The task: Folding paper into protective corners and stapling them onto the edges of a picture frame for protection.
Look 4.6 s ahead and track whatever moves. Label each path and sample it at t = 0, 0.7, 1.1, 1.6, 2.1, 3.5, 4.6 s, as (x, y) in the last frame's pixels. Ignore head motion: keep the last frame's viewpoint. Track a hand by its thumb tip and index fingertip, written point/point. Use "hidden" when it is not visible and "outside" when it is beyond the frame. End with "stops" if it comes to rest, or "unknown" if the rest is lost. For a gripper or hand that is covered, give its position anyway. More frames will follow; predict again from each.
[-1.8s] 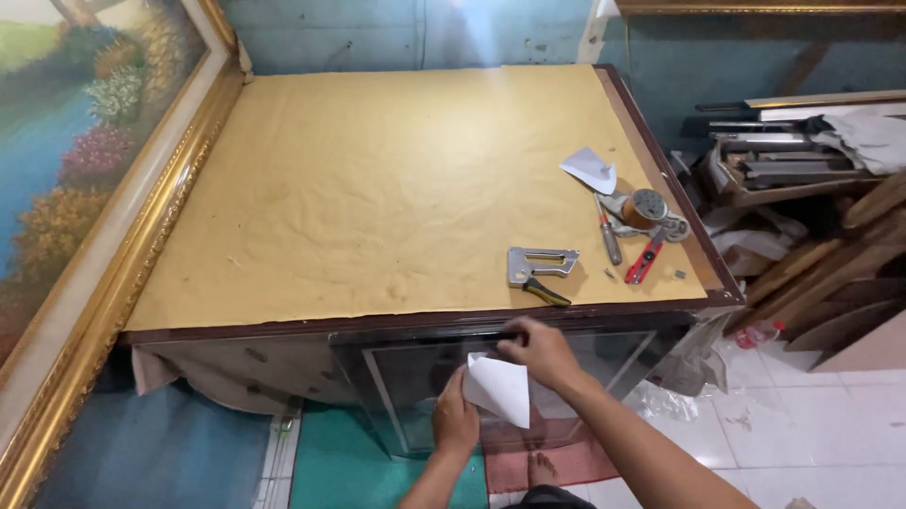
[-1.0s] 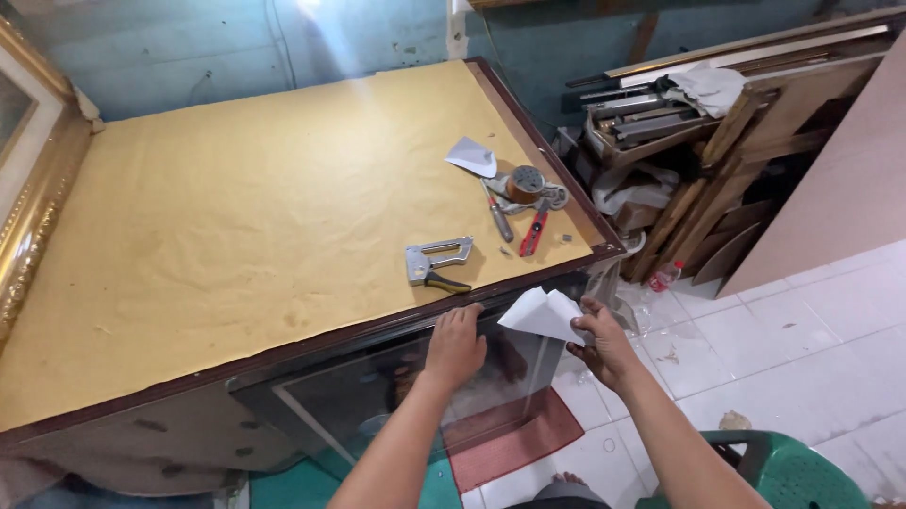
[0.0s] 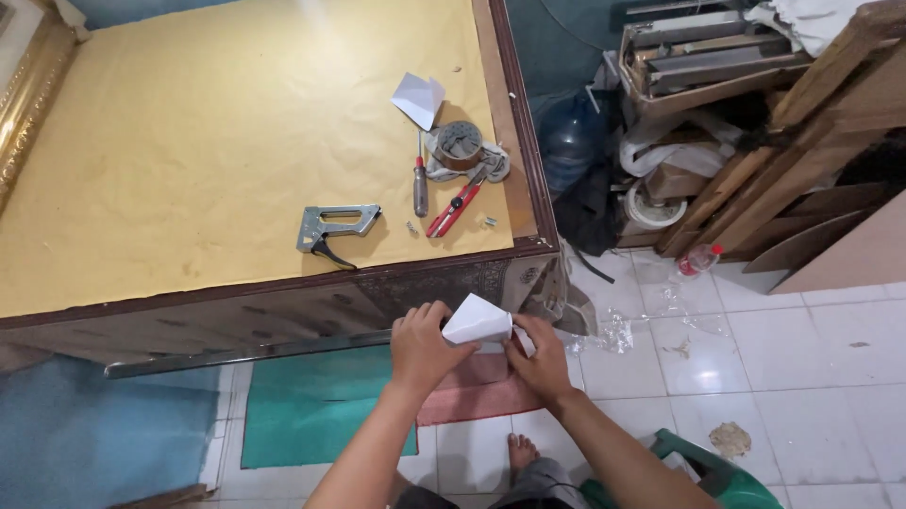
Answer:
dark glazed picture frame: (326, 353) (310, 366) (278, 383) (278, 397) (287, 403) (306, 450) (277, 406)
folded white paper corner: (477, 321) (483, 333) (460, 351) (474, 377) (484, 387) (491, 459) (484, 374)
metal staple gun: (335, 230) (335, 230) (335, 230) (327, 211) (530, 335) (539, 394) (537, 363)
left hand: (477, 345)/(448, 321) (479, 352)/(472, 333) (462, 382)/(452, 353) (477, 406)/(465, 384) (496, 409)/(479, 388) (489, 483)/(482, 459) (482, 400)/(484, 382)
right hand: (504, 342)/(507, 316) (503, 350)/(493, 327) (350, 264)/(344, 231) (325, 243)/(337, 206) (559, 349)/(536, 341) (553, 417)/(529, 401) (499, 365)/(526, 369)

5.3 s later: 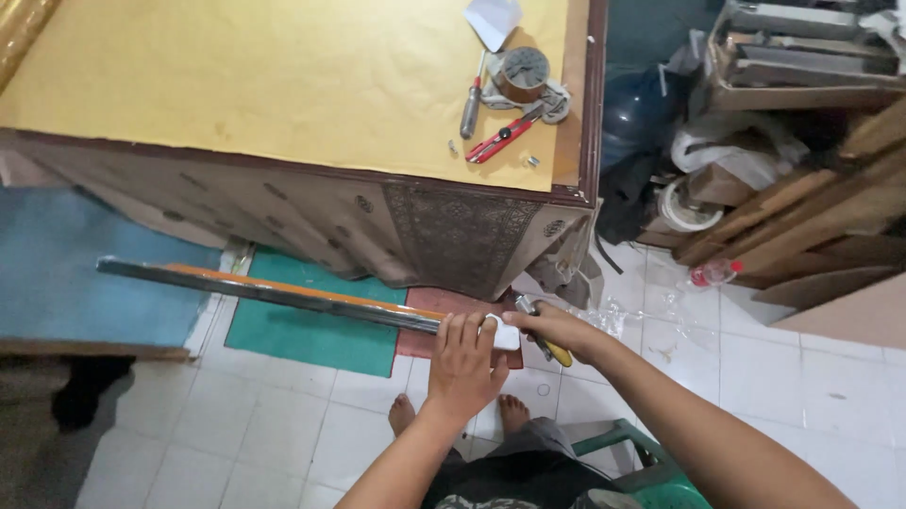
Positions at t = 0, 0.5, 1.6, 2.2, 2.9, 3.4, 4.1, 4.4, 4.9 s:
dark glazed picture frame: (304, 297) (325, 351) (319, 370) (316, 316) (260, 290) (309, 214) (310, 194) (274, 215) (218, 241)
folded white paper corner: (503, 335) (492, 399) (494, 419) (479, 360) (468, 271) (462, 222) (435, 207) (422, 200) (353, 229)
folded white paper corner: (493, 20) (493, 20) (493, 20) (493, 20) (493, 20) (493, 20) (363, 2) (261, 125) (167, 170)
metal staple gun: (537, 324) (507, 352) (499, 349) (461, 281) (388, 157) (381, 140) stops
left hand: (503, 361)/(494, 320) (515, 405)/(480, 385) (516, 430)/(474, 393) (374, 335)/(364, 290) (368, 302)/(362, 238) (377, 233)/(393, 207) (340, 203)/(337, 189) (200, 128)/(260, 127) (95, 179)/(89, 151)
right hand: (502, 313)/(519, 321) (523, 362)/(504, 361) (512, 350)/(493, 347) (455, 321)/(465, 269) (370, 192)/(378, 158) (386, 53)/(398, 64) outside/(348, 4) (239, 123)/(236, 135) (153, 202)/(180, 175)

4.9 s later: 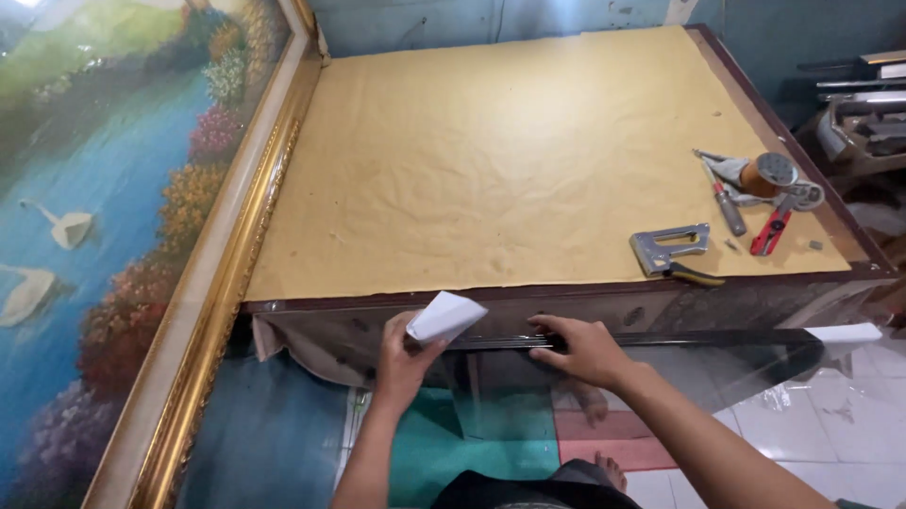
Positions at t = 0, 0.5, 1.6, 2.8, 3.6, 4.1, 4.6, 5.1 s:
dark glazed picture frame: (609, 379) (633, 384) (619, 377) (613, 481) (598, 469) (579, 399) (615, 360) (596, 374)
folded white paper corner: (844, 338) (836, 372) (850, 346) (722, 425) (728, 438) (779, 365) (827, 297) (827, 292)
folded white paper corner: (444, 318) (451, 365) (472, 361) (471, 503) (468, 505) (470, 403) (485, 308) (462, 318)
metal staple gun: (670, 252) (670, 252) (667, 245) (515, 455) (530, 419) (541, 325) (583, 271) (594, 291)
left hand: (446, 339)/(424, 313) (452, 388)/(436, 359) (446, 368)/(454, 362) outside/(465, 498) outside/(461, 499) (445, 419)/(459, 404) (494, 317)/(472, 298) (597, 276)/(586, 280)
right hand: (532, 352)/(531, 319) (481, 390)/(453, 359) (642, 292)/(643, 249) (489, 450)/(503, 455) (512, 438)/(530, 427) (554, 350)/(547, 329) (574, 292)/(591, 268) (574, 333)/(591, 280)

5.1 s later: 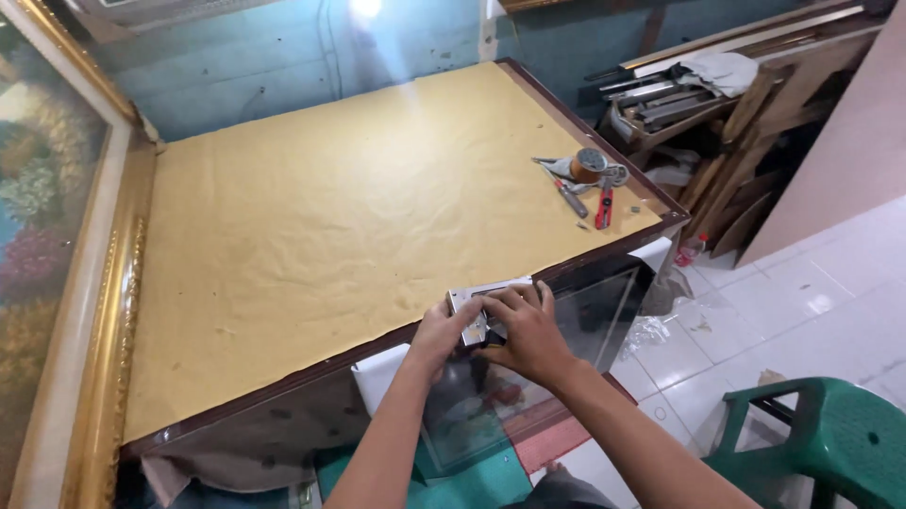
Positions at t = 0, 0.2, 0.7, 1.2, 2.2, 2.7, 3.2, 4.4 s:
metal staple gun: (486, 308) (502, 283) (592, 242) (601, 216) (540, 218) (509, 241) (516, 237) (578, 205)
small strip of staples: (634, 209) (634, 209) (634, 209) (634, 209) (543, 236) (525, 253) (532, 251) (594, 215)
left hand: (481, 297)/(475, 301) (494, 304)/(491, 290) (588, 263)/(582, 250) (606, 228)/(602, 226) (552, 227)/(547, 224) (519, 249)/(509, 251) (526, 246)/(516, 246) (588, 214)/(581, 217)
right hand: (479, 353)/(478, 302) (530, 281)/(539, 263) (619, 209)/(631, 212) (662, 161)/(653, 177) (555, 232)/(557, 218) (537, 247)/(532, 242) (538, 246)/(537, 245) (591, 222)/(593, 213)

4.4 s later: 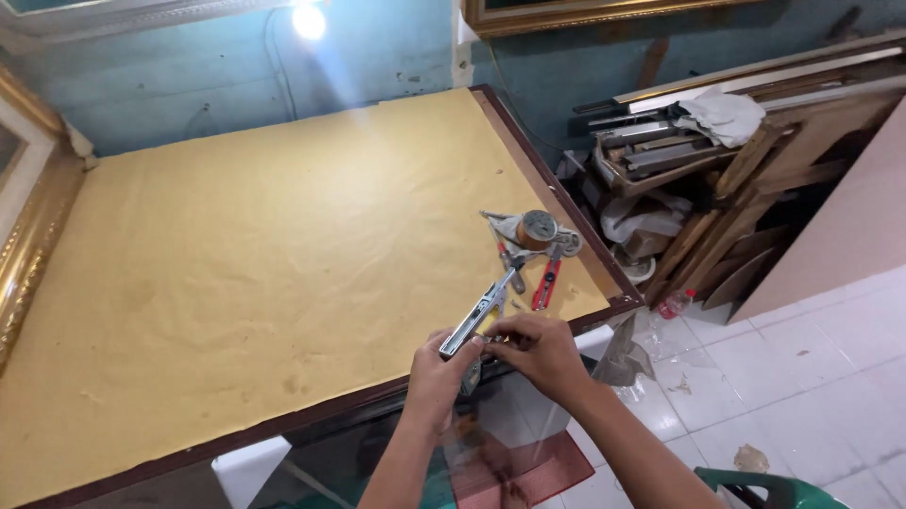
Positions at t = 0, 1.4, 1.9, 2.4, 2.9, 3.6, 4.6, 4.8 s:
folded white paper corner: (249, 469) (249, 469) (249, 469) (249, 469) (249, 469) (249, 469) (249, 469) (271, 454)
metal staple gun: (474, 321) (411, 371) (392, 373) (395, 370) (396, 368) (381, 371) (291, 470) (331, 405)
small strip of staples: (487, 341) (586, 292) stops
left hand: (481, 338)/(479, 333) (424, 381)/(421, 368) (400, 390)/(400, 377) (412, 384)/(408, 369) (408, 381)/(405, 369) (374, 412)/(378, 403) (269, 446)/(297, 444) (230, 475)/(227, 462)
right hand: (484, 347)/(489, 335) (426, 352)/(419, 347) (415, 350)/(400, 326) (418, 352)/(418, 344) (427, 345)/(410, 339) (476, 256)/(399, 310) (321, 503)/(289, 443) (343, 448)/(343, 400)

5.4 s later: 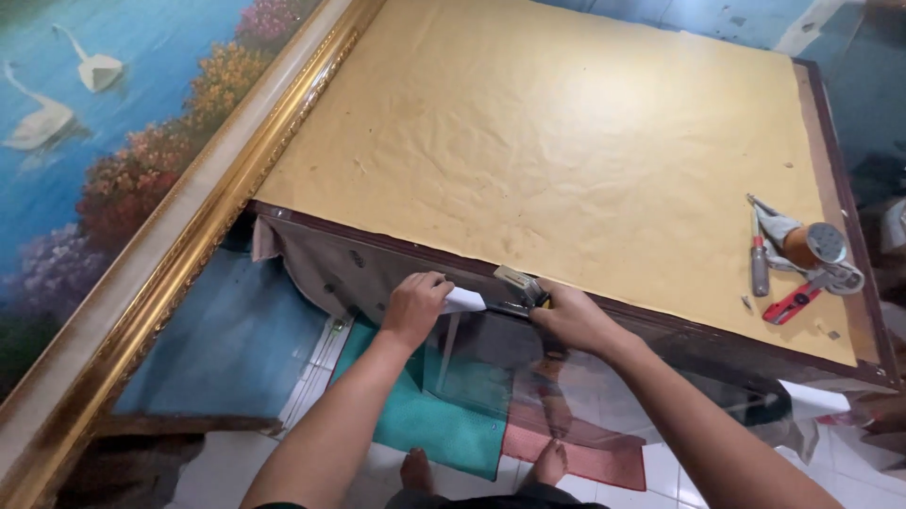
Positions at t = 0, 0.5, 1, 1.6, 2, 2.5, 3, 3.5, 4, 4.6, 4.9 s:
dark glazed picture frame: (587, 389) (573, 419) (542, 456) (533, 444) (526, 428) (538, 443) (536, 448) (530, 458) (508, 475) (496, 467) (495, 471)
folded white paper corner: (815, 402) (660, 429) (644, 431) (635, 436) (636, 434) (637, 432) (638, 430) (633, 421) hidden hidden hidden
folded white paper corner: (463, 300) (437, 373) (419, 430) (428, 418) (420, 390) (429, 396) (425, 413) (415, 428) (402, 459) stops
metal staple gun: (520, 288) (489, 336) (456, 402) (440, 369) (451, 359) (453, 368) (461, 370) (446, 407) (436, 401) (425, 418) (443, 401)
left hand: (444, 300)/(449, 286) (420, 372)/(425, 357) (399, 430)/(403, 417) (406, 422)/(406, 409) (390, 412)/(379, 392) (382, 378)/(405, 378) (381, 388)/(407, 396) (373, 397)/(396, 407) (362, 430)/(380, 442) (362, 435)/(358, 431) (361, 432)/(363, 429)
right hand: (532, 315)/(527, 304) (492, 313)/(494, 320) (439, 380)/(449, 391) (446, 400)/(444, 376) (438, 402)/(458, 375) (436, 411)/(458, 370) (482, 376)/(477, 372) (429, 377)/(449, 402) (447, 392)/(443, 389) (402, 406)/(412, 413) (418, 410)/(433, 409)

